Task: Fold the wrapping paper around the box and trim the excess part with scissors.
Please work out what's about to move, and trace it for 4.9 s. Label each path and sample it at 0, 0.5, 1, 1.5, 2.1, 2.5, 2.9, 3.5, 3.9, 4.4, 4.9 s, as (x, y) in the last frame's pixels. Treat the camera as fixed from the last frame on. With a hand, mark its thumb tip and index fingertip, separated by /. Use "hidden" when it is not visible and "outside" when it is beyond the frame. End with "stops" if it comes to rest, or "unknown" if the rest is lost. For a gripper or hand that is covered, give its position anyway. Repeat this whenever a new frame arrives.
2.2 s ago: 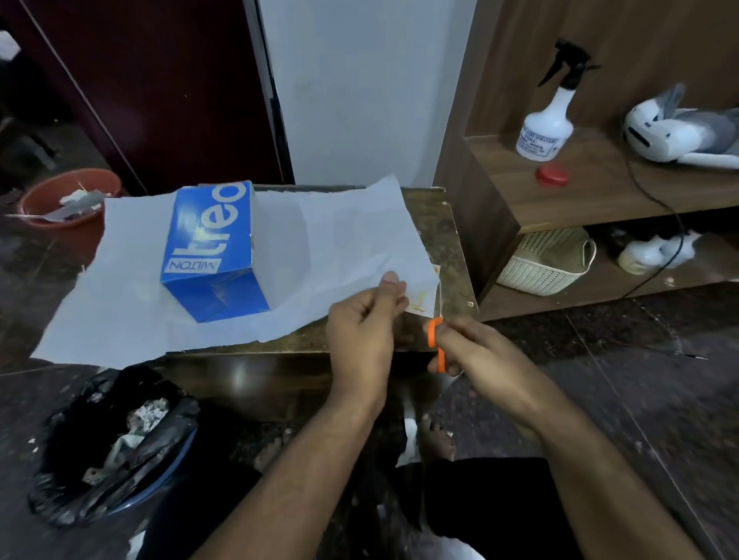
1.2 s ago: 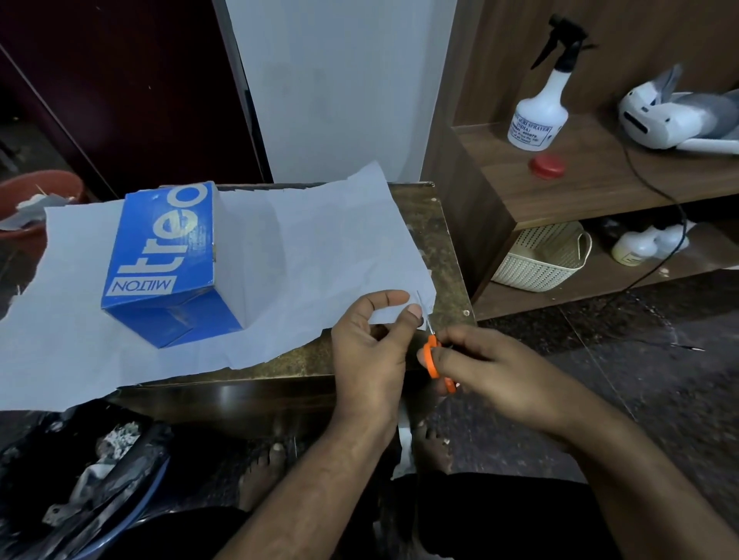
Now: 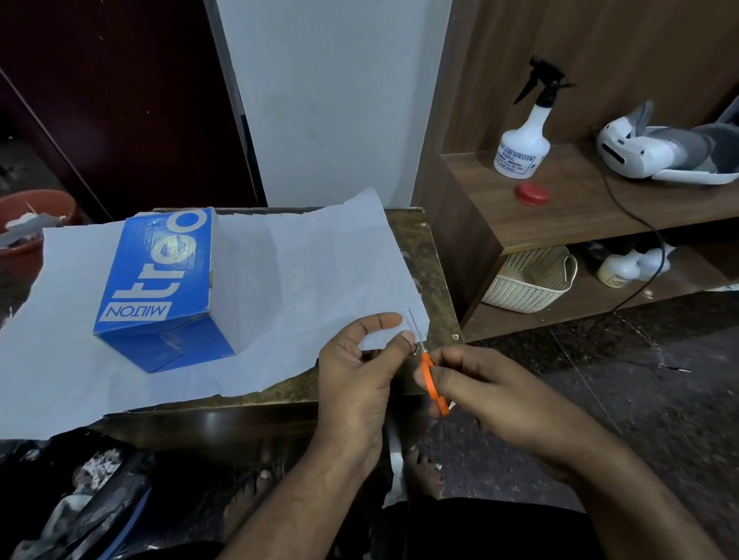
orange-handled scissors: (425, 359) (429, 357) (427, 356) (428, 358) (417, 353) (419, 351) (414, 344) (407, 343) (402, 338) (397, 336) (397, 331)
left hand: (408, 336)/(401, 321) (409, 336)/(402, 319) (409, 333)/(401, 318) (411, 334)/(402, 321) (403, 333)/(397, 322) (404, 333)/(402, 322) (403, 332)/(402, 324) (397, 334)/(398, 325) (391, 337)/(394, 329) (389, 336)/(389, 329) (380, 332)/(384, 326)
right hand: (419, 369)/(417, 391) (423, 366)/(417, 385) (416, 364)/(417, 386) (423, 376)/(422, 394) (406, 366)/(405, 384) (412, 362)/(404, 381) (407, 353)/(396, 373) (403, 353)/(393, 371) (393, 349)/(384, 363) (388, 352)/(380, 362) (393, 347)/(380, 353)

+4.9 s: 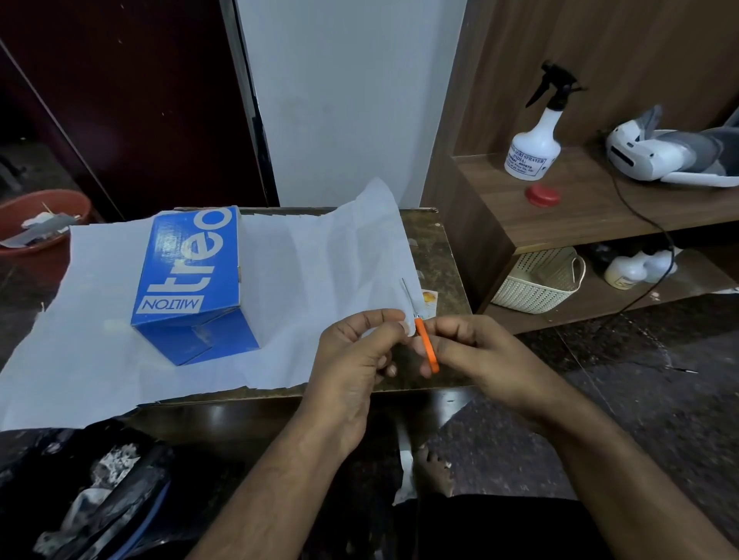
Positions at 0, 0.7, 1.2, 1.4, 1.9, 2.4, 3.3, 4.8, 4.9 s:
left hand: (403, 326)/(408, 320) (401, 358)/(399, 297) (392, 333)/(402, 309) (390, 333)/(404, 308) (388, 339)/(405, 308) (394, 333)/(410, 310) (395, 308)/(395, 341) (392, 307)/(388, 345) (393, 309)/(390, 347)
right hand: (417, 341)/(403, 347) (417, 334)/(410, 354) (422, 334)/(415, 355) (423, 330)/(412, 346) (419, 325)/(408, 345) (421, 323)/(407, 339) (420, 320)/(409, 341) (419, 313)/(407, 335) (420, 310)/(411, 335)

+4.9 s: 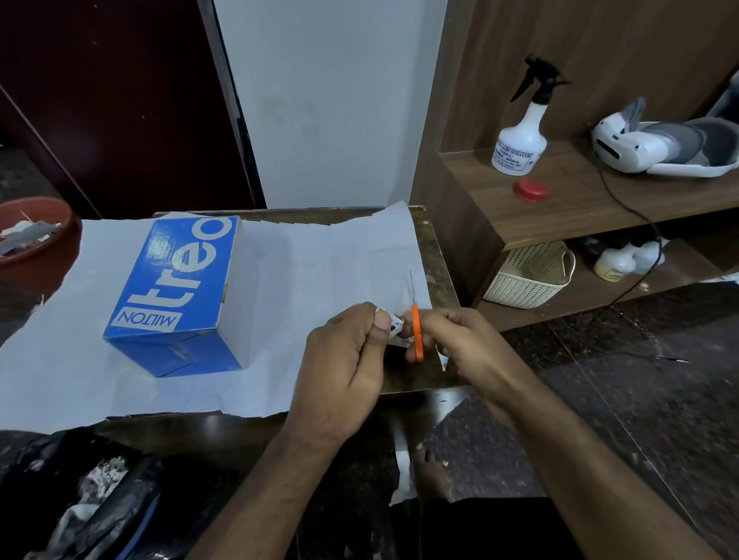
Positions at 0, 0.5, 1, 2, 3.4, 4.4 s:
left hand: (379, 311)/(376, 350) (374, 312)/(368, 349) (379, 314)/(368, 353) (383, 320)/(368, 359) (394, 339)/(371, 380) (398, 353)/(362, 381)

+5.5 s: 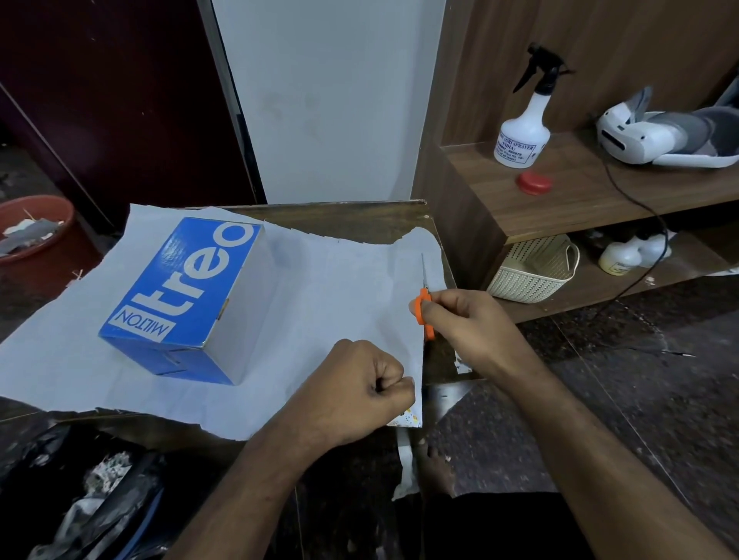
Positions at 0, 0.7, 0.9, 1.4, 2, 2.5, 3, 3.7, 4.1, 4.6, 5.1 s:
orange-handled scissors: (425, 299) (424, 293) (424, 291) (425, 294) (418, 295) (419, 296) (417, 295) (411, 294) (407, 294) (408, 294) (414, 293)
wrapping paper sheet: (245, 323) (249, 323) (250, 324) (252, 327) (246, 333) (249, 334) (247, 336) (243, 337) (239, 338) (240, 336) (229, 311)
blue Treo box: (186, 300) (187, 300) (188, 299) (189, 300) (179, 298) (178, 297) (179, 298) (176, 298) (176, 298) (175, 297) (170, 294)
left hand: (404, 378)/(361, 391) (400, 384)/(358, 396) (400, 388)/(358, 397) (391, 398)/(354, 398) (376, 403)/(337, 403) (369, 409)/(333, 405) (363, 413)/(330, 404) (358, 422)/(324, 411) (352, 423)/(316, 413) (343, 406)/(306, 406) (311, 318)/(282, 365)
right hand: (414, 296)/(409, 313) (415, 298)/(414, 318) (414, 294)/(415, 316) (417, 294)/(417, 320) (410, 292)/(407, 317) (411, 296)/(408, 319) (410, 296)/(404, 317) (401, 292)/(401, 316) (401, 296)/(394, 311) (399, 294)/(393, 314) (404, 298)/(393, 300)

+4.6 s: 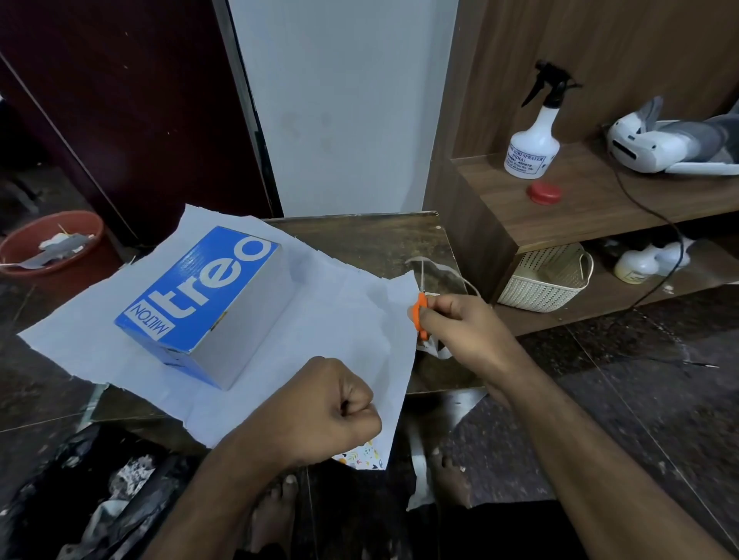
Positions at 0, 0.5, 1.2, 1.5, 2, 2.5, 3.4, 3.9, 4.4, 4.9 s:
orange-handled scissors: (421, 303) (427, 302) (428, 305) (413, 329) (396, 326) (390, 327) (402, 349) stops
wrapping paper sheet: (263, 342) (254, 318) (258, 319) (255, 319) (250, 323) (252, 322) (259, 323) stops
thin wrapping paper strip: (460, 277) (460, 277) (460, 277) (460, 277) (460, 277) (460, 277) (460, 277) (508, 286) (466, 357) (447, 320)
left hand: (360, 409)/(325, 408) (329, 325)/(304, 369) (320, 275)/(322, 329) (287, 281)/(318, 311) (267, 273)/(294, 310) (281, 273)/(297, 311) (379, 300)/(370, 324) (376, 301)/(370, 323) (377, 301)/(369, 325) (381, 294)/(376, 310)
right hand: (412, 303)/(406, 322) (417, 307)/(407, 309) (421, 320)/(409, 319) (409, 345)/(399, 339) (398, 345)/(401, 329) (400, 340)/(390, 326) (414, 324)/(410, 321) (444, 348)/(442, 327) (443, 395)/(436, 354) (442, 314)/(451, 317)

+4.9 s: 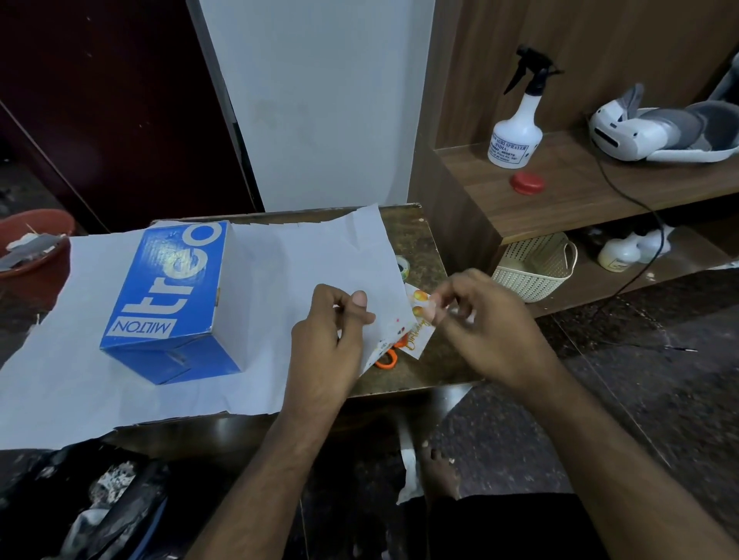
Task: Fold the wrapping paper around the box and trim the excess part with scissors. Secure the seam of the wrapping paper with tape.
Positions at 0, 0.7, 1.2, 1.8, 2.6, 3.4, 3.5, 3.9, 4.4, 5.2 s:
wrapping paper sheet: (237, 323) (237, 323) (237, 323) (237, 323) (237, 323) (237, 323) (241, 322) (235, 322) (199, 322) (203, 322)
thin wrapping paper strip: (418, 326) (411, 372) (387, 300) (409, 283) (414, 302) (467, 258) (466, 263) (404, 251) (312, 234) (353, 225)
left hand: (361, 294)/(357, 310) (384, 288)/(394, 294) (371, 263)/(383, 280) (382, 278)/(382, 316) (383, 295)/(407, 288) (459, 363)/(419, 277) (431, 351)/(414, 279) (336, 284)/(337, 281) (245, 288)/(270, 285) (263, 281)/(284, 287)
right hand: (425, 313)/(433, 316) (417, 273)/(408, 277) (362, 315)/(358, 314) (407, 272)/(416, 273) (382, 301)/(400, 283) (453, 253)/(459, 252) (454, 259)/(466, 252) (416, 264)/(427, 251) (360, 252)/(362, 253) (374, 246)/(412, 215)

